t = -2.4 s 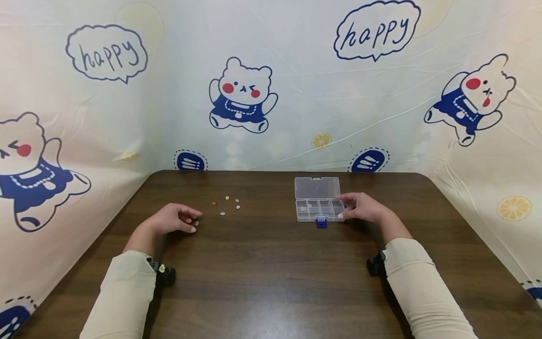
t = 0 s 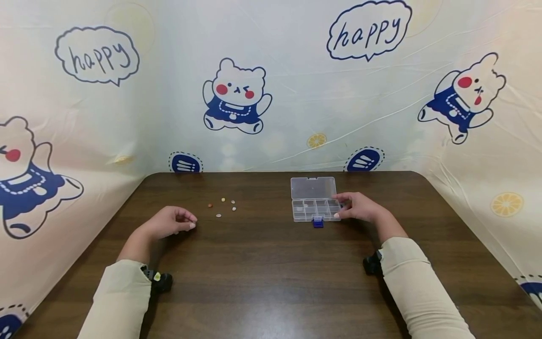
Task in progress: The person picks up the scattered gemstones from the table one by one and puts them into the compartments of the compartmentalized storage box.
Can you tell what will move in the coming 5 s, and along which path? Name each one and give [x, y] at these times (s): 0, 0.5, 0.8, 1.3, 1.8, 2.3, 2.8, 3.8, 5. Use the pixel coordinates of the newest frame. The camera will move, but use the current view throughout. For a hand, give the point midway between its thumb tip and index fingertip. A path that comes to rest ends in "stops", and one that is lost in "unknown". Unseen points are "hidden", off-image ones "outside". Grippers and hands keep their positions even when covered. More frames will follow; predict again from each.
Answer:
small dark gray gemstone: [196, 223] [202, 220] [208, 221] [220, 218] [226, 214] [233, 208] [241, 206] [262, 206] [279, 204]
left hand: [187, 225] [194, 222] [200, 222] [210, 221] [218, 215] [224, 211] [233, 207] [254, 208] [271, 205]

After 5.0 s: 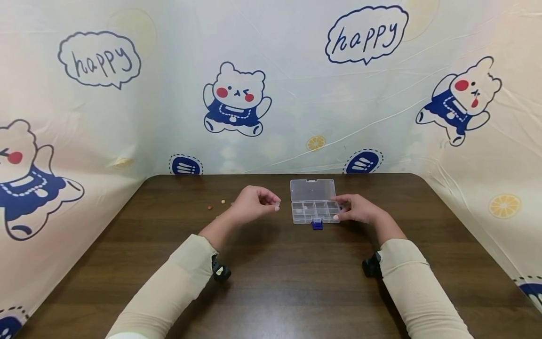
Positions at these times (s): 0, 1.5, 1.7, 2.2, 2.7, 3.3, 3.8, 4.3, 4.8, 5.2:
small dark gray gemstone: [279, 205] [303, 199] [306, 199] [312, 201] [319, 200] hidden hidden hidden hidden hidden
left hand: [271, 207] [295, 203] [298, 202] [304, 203] [311, 202] [311, 203] [308, 200] [298, 197] [289, 197] [282, 196]

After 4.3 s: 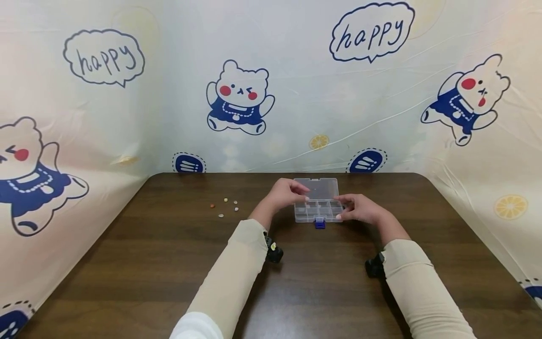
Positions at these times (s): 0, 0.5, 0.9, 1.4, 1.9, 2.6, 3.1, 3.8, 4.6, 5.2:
left hand: [301, 196] [292, 196] [285, 195] [277, 194] [265, 191] [251, 195] [244, 198] [233, 203] [222, 210] [216, 214]

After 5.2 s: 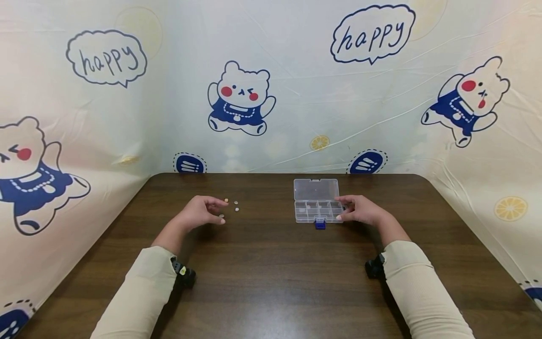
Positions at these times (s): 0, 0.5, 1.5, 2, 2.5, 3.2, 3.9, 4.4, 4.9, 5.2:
pale oval gemstone: [222, 216] [222, 216] [222, 216] [221, 216] [221, 216] [224, 215] [233, 212] [239, 210] [248, 208] [251, 208]
left hand: [217, 214] [213, 218] [213, 219] [212, 219] [211, 217] [215, 216] [224, 214] [231, 211] [239, 211] [243, 210]

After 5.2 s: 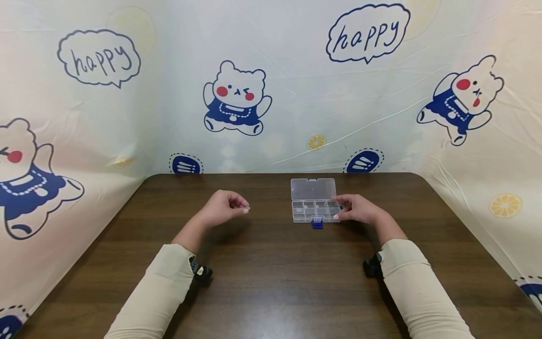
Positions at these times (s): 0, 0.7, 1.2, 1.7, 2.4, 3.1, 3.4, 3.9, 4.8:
pale oval gemstone: [248, 208] [258, 208] [266, 207] [275, 206] [290, 203] [304, 198] [309, 195] [316, 192] [328, 197]
left hand: [240, 211] [249, 211] [258, 209] [267, 209] [282, 205] [296, 201] [302, 198] [309, 195] [320, 197]

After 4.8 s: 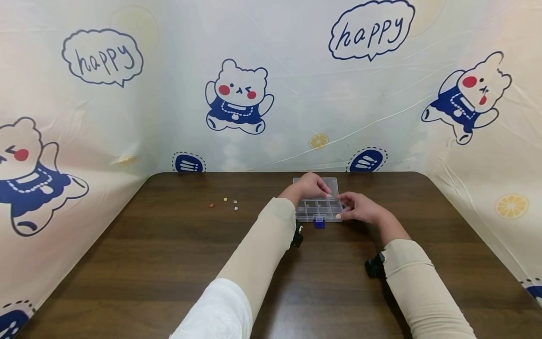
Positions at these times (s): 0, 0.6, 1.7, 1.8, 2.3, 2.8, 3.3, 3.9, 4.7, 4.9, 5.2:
left hand: [323, 196] [323, 201] [311, 202] [310, 202] [302, 200] [296, 200] [289, 199] [280, 199] [264, 198] [260, 198] [253, 198]

